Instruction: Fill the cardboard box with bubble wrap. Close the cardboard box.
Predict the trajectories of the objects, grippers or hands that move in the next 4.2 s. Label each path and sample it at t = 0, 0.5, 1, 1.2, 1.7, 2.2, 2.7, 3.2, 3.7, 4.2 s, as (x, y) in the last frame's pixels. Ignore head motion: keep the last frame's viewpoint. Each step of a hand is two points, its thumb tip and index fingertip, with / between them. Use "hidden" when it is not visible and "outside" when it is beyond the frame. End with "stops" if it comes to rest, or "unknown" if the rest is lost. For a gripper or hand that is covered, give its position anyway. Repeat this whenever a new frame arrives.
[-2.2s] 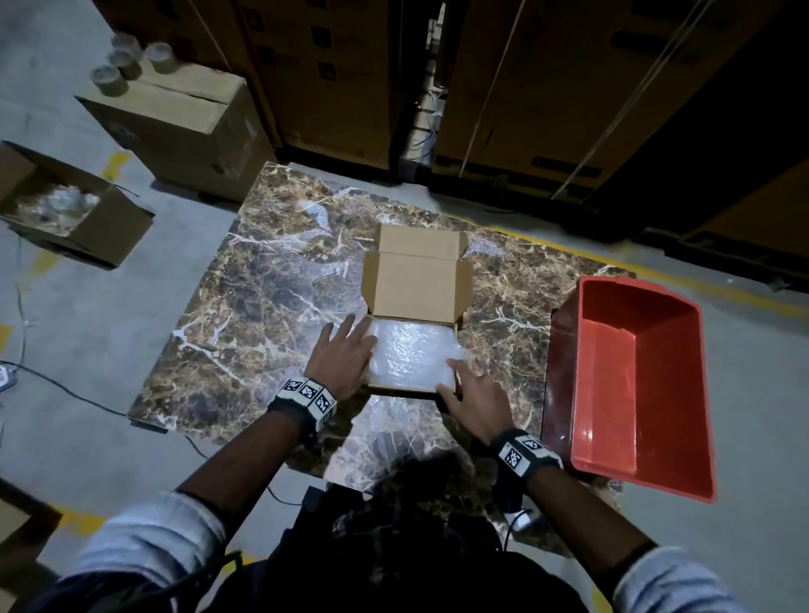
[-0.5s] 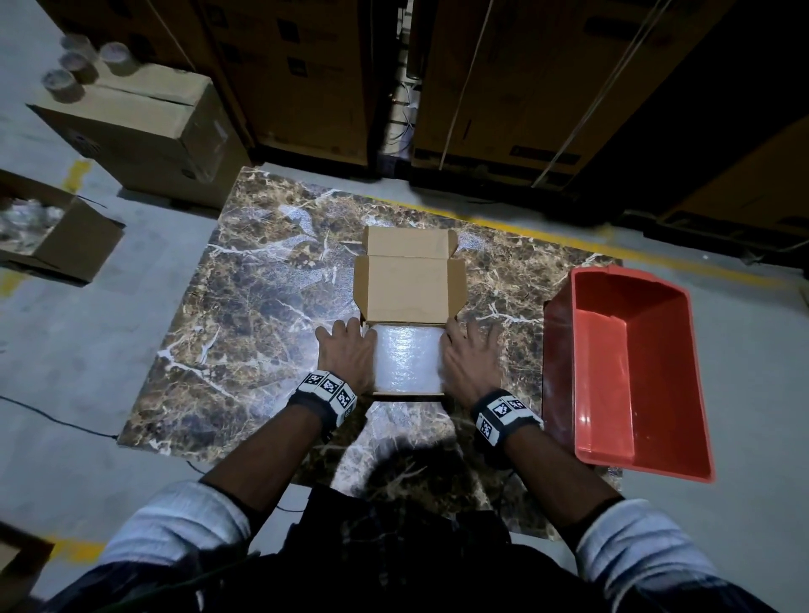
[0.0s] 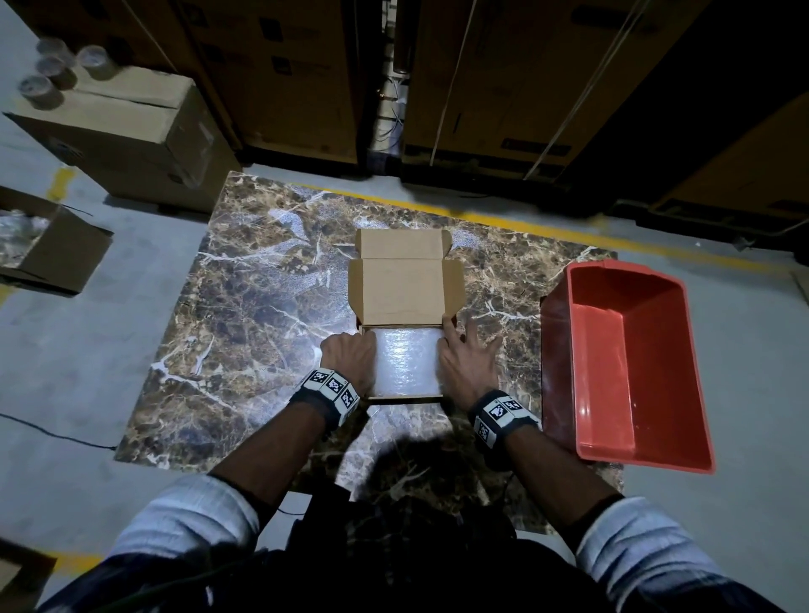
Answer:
bubble wrap sheet: (407, 361) (405, 361) (406, 368) (404, 370) (406, 364) (406, 369) (409, 377) (407, 370) (411, 376) (412, 390)
left hand: (362, 370)/(360, 352) (363, 367)/(362, 329) (360, 366)/(363, 338) (363, 367)/(358, 350) (361, 362)/(357, 357) (367, 366)/(368, 324) (369, 371)/(362, 341) (363, 361)/(363, 336) (362, 367)/(365, 323) (352, 319)/(336, 321)
right hand: (450, 371)/(456, 358) (446, 378)/(448, 345) (451, 380)/(452, 363) (441, 379)/(451, 364) (450, 366)/(450, 367) (451, 368)/(449, 344) (450, 367)/(458, 342) (449, 362)/(449, 330) (453, 374)/(449, 339) (467, 310)/(472, 296)

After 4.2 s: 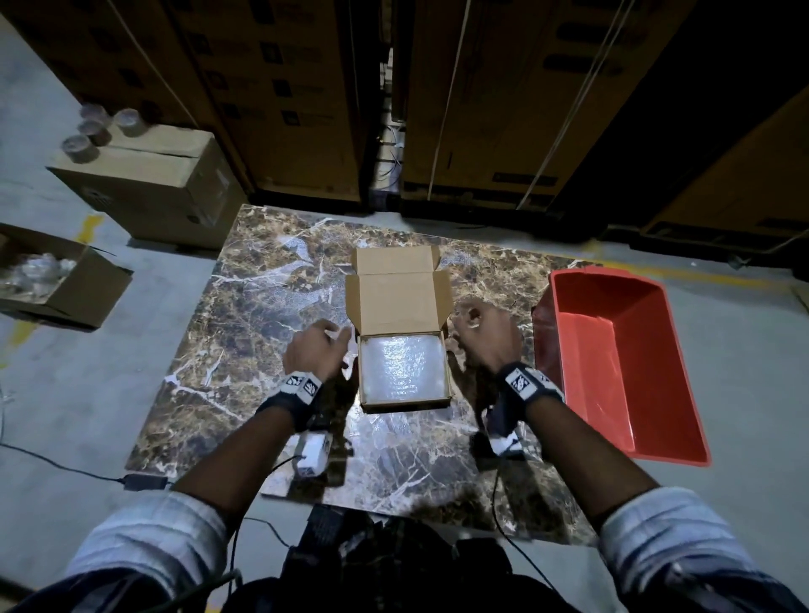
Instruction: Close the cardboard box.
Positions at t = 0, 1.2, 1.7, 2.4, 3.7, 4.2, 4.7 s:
small brown cardboard mailer box: (401, 332) (408, 363) (408, 368) (409, 371) (404, 387) stops
left hand: (350, 324)/(336, 329) (361, 370)/(354, 372) (368, 370)/(356, 341) (367, 386)/(366, 346) (377, 390)/(365, 376) (373, 387)/(366, 377) (356, 415)/(363, 370)
right hand: (457, 313)/(462, 301) (448, 356)/(456, 332) (452, 376)/(446, 328) (459, 384)/(443, 336) (436, 377)/(443, 358) (438, 376)/(444, 357) (460, 423)/(441, 360)

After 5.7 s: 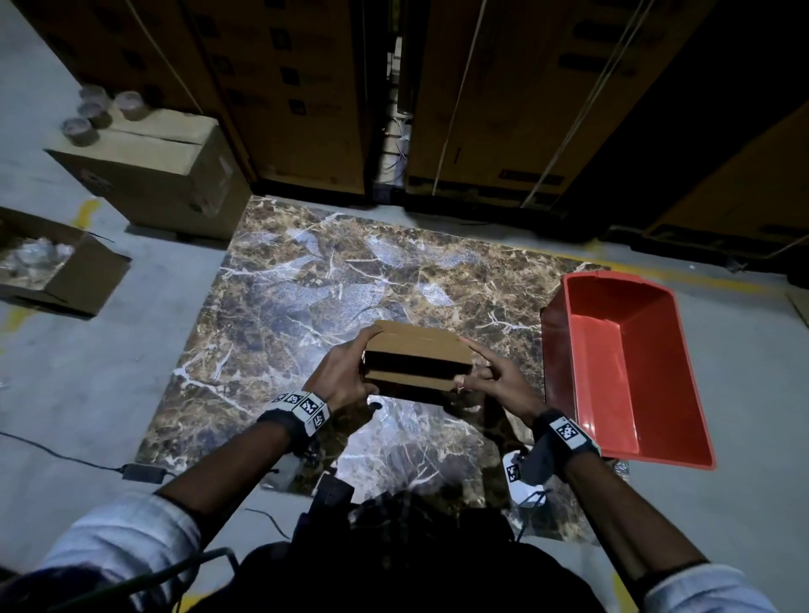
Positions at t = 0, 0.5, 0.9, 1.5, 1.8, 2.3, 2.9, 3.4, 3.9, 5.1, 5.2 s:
small brown cardboard mailer box: (416, 361) (415, 355) (414, 344) (413, 349) (414, 348) (415, 353) (415, 353) (412, 350) (414, 351) (419, 334) (416, 334)
left hand: (377, 388)/(380, 327) (378, 370)/(381, 320) (378, 364)/(378, 319) (379, 362)/(373, 324) (375, 364)/(378, 320) (376, 365)/(380, 314) (376, 360)/(378, 314) (372, 356)/(373, 327) (372, 358)/(372, 339) (377, 344)/(376, 295) (376, 344)/(374, 298)
right hand: (455, 385)/(461, 336) (457, 384)/(458, 334) (450, 373)/(457, 331) (455, 373)/(461, 336) (449, 364)/(461, 335) (459, 354)/(460, 327) (455, 359)/(463, 328) (456, 364)/(458, 339) (454, 364)/(453, 354) (461, 345)/(476, 302) (460, 352)/(463, 324)

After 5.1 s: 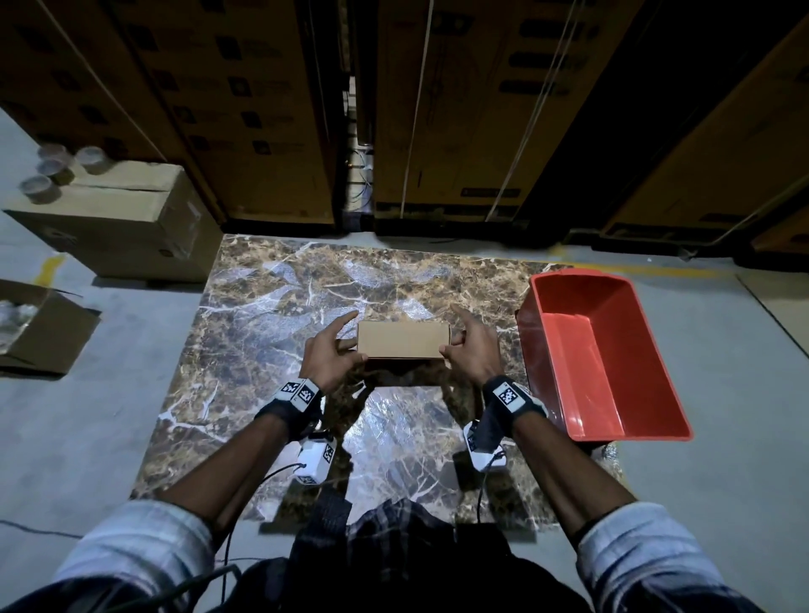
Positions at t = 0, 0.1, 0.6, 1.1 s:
small brown cardboard mailer box: (403, 346) (400, 347) (390, 369) (392, 350)
left hand: (364, 361)/(357, 314) (363, 362)/(355, 318) (351, 403)/(356, 376) (351, 384)/(356, 356)
right hand: (444, 352)/(453, 310) (444, 359)/(444, 332) (429, 405)/(429, 400) (427, 384)/(429, 380)

